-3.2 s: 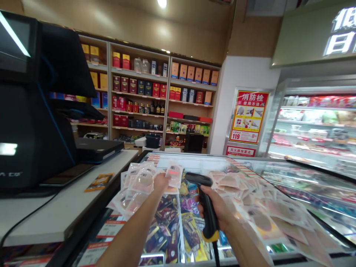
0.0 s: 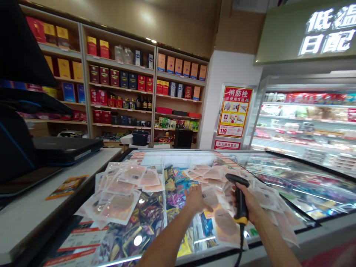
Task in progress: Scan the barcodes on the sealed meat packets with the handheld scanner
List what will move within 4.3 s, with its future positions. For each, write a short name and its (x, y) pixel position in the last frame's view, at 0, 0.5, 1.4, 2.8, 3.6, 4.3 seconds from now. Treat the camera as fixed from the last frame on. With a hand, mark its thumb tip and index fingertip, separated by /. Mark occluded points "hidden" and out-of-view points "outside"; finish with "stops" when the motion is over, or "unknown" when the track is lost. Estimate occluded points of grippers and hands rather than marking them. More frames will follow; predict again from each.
black and yellow barcode scanner: (240, 198) (207, 201) (183, 190) (118, 188) (107, 205) (108, 205)
sealed meat packet: (208, 197) (174, 178) (139, 178) hidden hidden hidden
left hand: (211, 210)/(200, 186) (169, 181)/(165, 168) (141, 173)/(136, 163) (122, 174)/(127, 187) (115, 190)/(121, 198) (119, 187)/(126, 196)
right hand: (235, 185)/(234, 189) (204, 185)/(200, 189) (179, 174)/(178, 179) unknown

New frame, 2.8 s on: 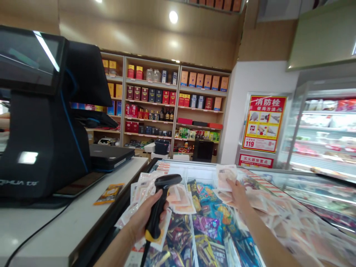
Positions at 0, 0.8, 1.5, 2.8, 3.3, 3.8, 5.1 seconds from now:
black and yellow barcode scanner: (159, 205) (153, 226) (154, 226) (141, 214) (164, 209) (171, 213) (153, 204)
sealed meat packet: hidden (209, 191) (211, 194) (188, 201) (188, 201) (188, 201) hidden
sealed meat packet: hidden hidden hidden hidden (232, 189) (221, 187) (187, 192)
left hand: (162, 190)/(166, 205) (160, 209)/(164, 218) (164, 207)/(169, 217) (150, 197)/(154, 211) (173, 195)/(173, 203) (176, 197)/(180, 210) (164, 187)/(163, 202)

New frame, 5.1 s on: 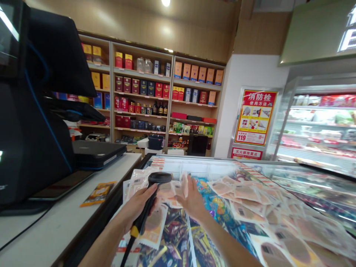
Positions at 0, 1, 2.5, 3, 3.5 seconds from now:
black and yellow barcode scanner: (147, 203) (159, 208) (164, 214) (156, 209) (137, 209)
sealed meat packet: hidden (218, 183) (212, 186) (203, 189) hidden
left hand: (159, 185)/(158, 201) (167, 191)/(169, 201) (171, 197)/(173, 210) (166, 191)/(167, 203) (148, 190)/(146, 206)
right hand: (177, 199)/(187, 178) (216, 189)/(221, 181) (215, 184)/(214, 182) (208, 187)/(207, 182) unknown

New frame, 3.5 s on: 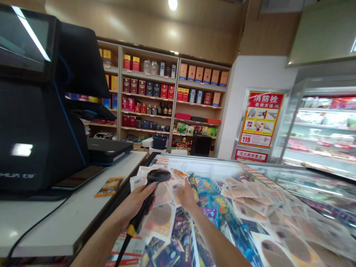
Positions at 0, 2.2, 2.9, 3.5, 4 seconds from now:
black and yellow barcode scanner: (146, 199) (168, 205) (158, 209) (171, 211) (172, 214)
sealed meat packet: hidden (212, 192) (188, 206) stops
left hand: (157, 183)/(154, 197) (177, 188)/(176, 201) (170, 191)/(168, 207) (179, 194)/(177, 212) (179, 196)/(181, 210)

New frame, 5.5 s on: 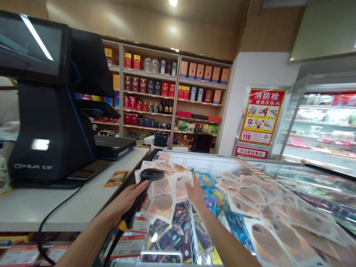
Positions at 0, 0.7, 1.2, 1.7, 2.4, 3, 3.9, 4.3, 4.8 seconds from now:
black and yellow barcode scanner: (139, 195) (175, 187) (175, 190) (179, 192) (167, 187) (146, 189) (172, 196) (179, 195) (171, 190)
sealed meat packet: hidden (228, 182) (227, 174) (212, 175) (205, 179) (173, 186) hidden hidden hidden
sealed meat packet: hidden hidden hidden hidden hidden hidden (222, 181) (218, 179) (211, 180)
left hand: (150, 182)/(149, 194) (181, 174)/(181, 187) (181, 176)/(183, 187) (186, 178)/(188, 189) (174, 173)/(175, 184) (153, 174)/(153, 184) (179, 181)/(179, 192) (186, 181)/(187, 193) (180, 177)/(178, 188)

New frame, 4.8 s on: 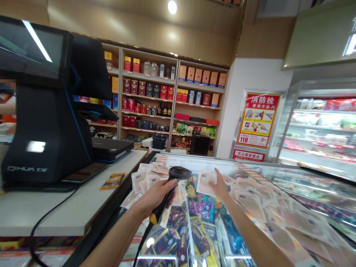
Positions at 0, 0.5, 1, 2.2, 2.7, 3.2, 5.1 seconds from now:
black and yellow barcode scanner: (167, 193) (149, 193) (167, 196) (181, 198) (178, 194) (150, 188) (163, 194)
sealed meat packet: (207, 182) (180, 186) (183, 189) hidden hidden hidden hidden
sealed meat packet: hidden hidden hidden (223, 180) (213, 180) hidden (180, 194)
left hand: (176, 179)/(175, 191) (157, 179)/(157, 190) (176, 182)/(175, 194) (189, 183)/(190, 195) (185, 179)/(186, 191) (158, 175)/(158, 184) (172, 179)/(171, 191)
right hand: (211, 182)/(215, 169) (184, 182)/(189, 177) (216, 181)/(224, 175) (223, 183)/(222, 181) (213, 184)/(212, 181) unknown

